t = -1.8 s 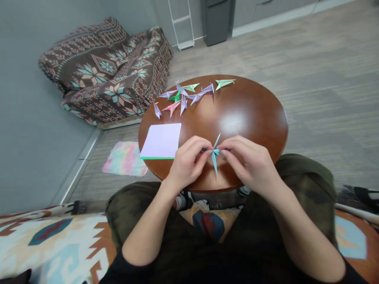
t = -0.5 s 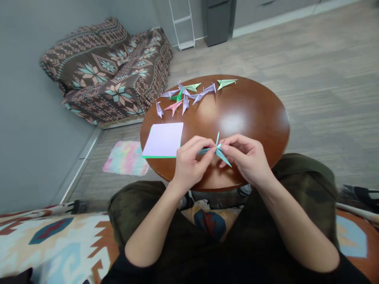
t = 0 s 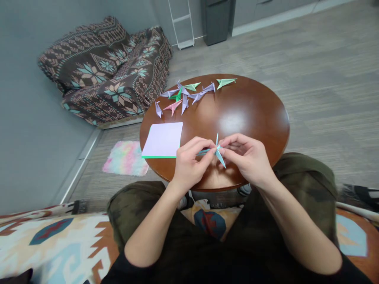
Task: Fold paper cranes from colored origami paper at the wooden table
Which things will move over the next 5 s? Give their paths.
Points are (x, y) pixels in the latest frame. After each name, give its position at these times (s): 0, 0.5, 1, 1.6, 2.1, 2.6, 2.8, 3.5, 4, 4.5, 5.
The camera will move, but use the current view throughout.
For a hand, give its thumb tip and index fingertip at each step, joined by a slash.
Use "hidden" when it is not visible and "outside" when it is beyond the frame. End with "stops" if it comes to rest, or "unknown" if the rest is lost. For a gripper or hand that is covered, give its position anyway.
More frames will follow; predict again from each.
light blue paper crane: (218, 151) (217, 150) (217, 138) (212, 136) (217, 140) (218, 143) (220, 141) (208, 140) (211, 142) (212, 142) (206, 140)
left hand: (216, 150)/(216, 151) (215, 148)/(213, 147) (213, 144)/(208, 136) (213, 145)/(210, 137) (218, 149)/(217, 142) (215, 149)/(216, 147) (219, 149)/(216, 146) (205, 150)/(207, 140) (211, 144)/(210, 141) (215, 148)/(211, 138) (210, 146)/(208, 140)
right hand: (216, 154)/(222, 148) (218, 150)/(220, 143) (223, 140)/(223, 138) (216, 146)/(214, 144) (221, 145)/(219, 145) (219, 150)/(217, 153) (219, 149)/(222, 144) (229, 142)/(226, 137) (216, 152)/(216, 146) (217, 149)/(218, 150) (215, 149)/(216, 150)

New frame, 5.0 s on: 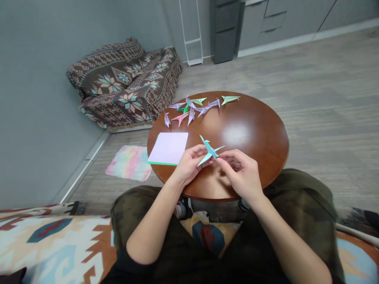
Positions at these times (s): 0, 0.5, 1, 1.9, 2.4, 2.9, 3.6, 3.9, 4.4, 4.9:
light blue paper crane: (210, 151) (192, 144) (192, 122) (195, 119) stops
stack of colored origami paper: (169, 148) (169, 148) (169, 148) (169, 148) (173, 150) (192, 159) (201, 158) stops
left hand: (214, 156)/(212, 151) (194, 147)/(192, 144) (198, 125)/(192, 127) (186, 120)/(188, 117) (189, 143)/(190, 136) (206, 162)/(204, 145) (214, 159)/(210, 143) (214, 159)/(211, 147) stops
right hand: (218, 159)/(218, 161) (223, 154)/(221, 158) (220, 155)/(219, 162) (220, 155)/(219, 162) (218, 155)/(218, 163) (219, 154)/(219, 150) (216, 152)/(219, 146) (223, 140)/(223, 140) (216, 145)/(220, 143) (223, 137)/(226, 141)

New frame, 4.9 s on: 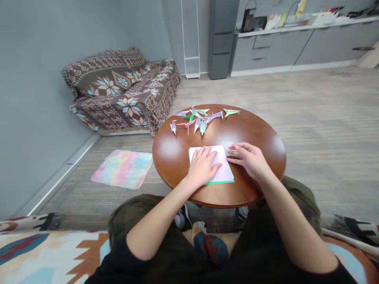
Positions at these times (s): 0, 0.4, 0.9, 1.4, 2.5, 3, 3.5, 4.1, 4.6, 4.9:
stack of colored origami paper: (210, 164) (210, 164) (210, 164) (210, 165) (179, 155) stops
lavender origami sheet: hidden hidden hidden (212, 162) (228, 144) (230, 145) (225, 146) stops
left hand: (220, 164)/(217, 155) (221, 164)/(217, 154) (220, 164)/(217, 154) (219, 163)/(217, 153) (224, 152)/(214, 146) (226, 151)/(223, 141) (221, 151)/(215, 141) (218, 150)/(215, 136) (217, 150)/(215, 134) (221, 153)/(219, 142)
right hand: (233, 145)/(234, 148) (236, 146)/(237, 149) (236, 146)/(237, 148) (221, 157)/(225, 151) (239, 148)/(244, 152) (240, 143)/(232, 139) (230, 151)/(225, 138) (232, 155)/(222, 141) (224, 153)/(221, 141) (226, 150)/(221, 139)

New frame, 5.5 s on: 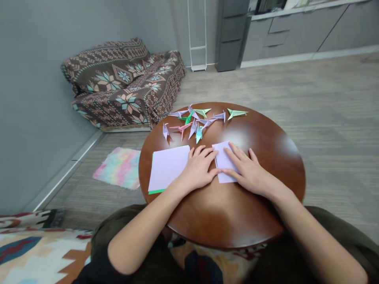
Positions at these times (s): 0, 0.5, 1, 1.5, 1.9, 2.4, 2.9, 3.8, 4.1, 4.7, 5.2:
lavender origami sheet: (225, 162) (225, 162) (228, 161) (238, 162) (226, 162) (226, 162) (225, 162) (242, 161) (236, 167) stops
left hand: (222, 170)/(218, 152) (221, 169)/(219, 152) (218, 164)/(216, 148) (221, 173)/(220, 155) (219, 168)/(218, 153) (220, 173)/(220, 152) (222, 176)/(218, 151) (225, 164)/(221, 151) (224, 164)/(221, 157) (226, 166)/(225, 157) (225, 166)/(224, 159)
right hand: (223, 169)/(224, 148) (221, 169)/(222, 149) (227, 161)/(229, 142) unknown

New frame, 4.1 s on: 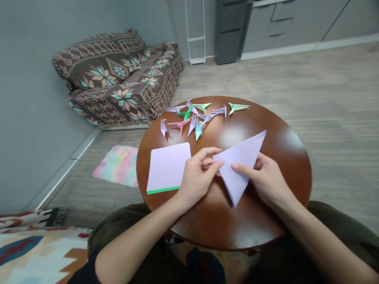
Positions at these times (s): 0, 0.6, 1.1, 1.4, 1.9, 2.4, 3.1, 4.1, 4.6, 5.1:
left hand: (226, 163)/(223, 155) (228, 165)/(227, 155) (227, 164)/(226, 157) (227, 164)/(226, 158) (228, 163)/(224, 165) (227, 165)/(225, 155) (226, 164)/(225, 155) (226, 165)/(225, 160) (225, 164)/(223, 153) (224, 164)/(222, 154)
right hand: (232, 165)/(235, 157) (232, 167)/(236, 161) (231, 168)/(235, 163) (231, 168)/(235, 163) (230, 168)/(235, 165) (228, 170)/(233, 164) (229, 170)/(232, 164) (232, 166)/(234, 157) (230, 170)/(231, 161) (229, 169)/(231, 161)

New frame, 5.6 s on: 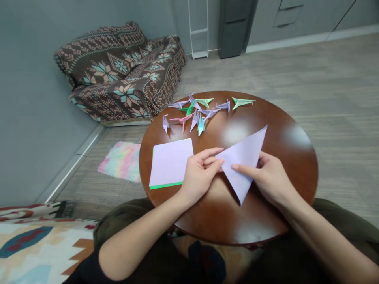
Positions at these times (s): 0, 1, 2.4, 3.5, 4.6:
lavender origami sheet: (242, 162) (241, 162) (231, 165) (231, 169) (216, 199)
left hand: (227, 160)/(225, 150) (227, 158)/(224, 153) (199, 180)/(219, 176) (220, 178)/(225, 167) (220, 156)/(221, 156)
right hand: (232, 165)/(234, 157) (231, 166)/(234, 157) (233, 165)/(232, 146) (232, 172)/(226, 170) (210, 175)/(208, 176)

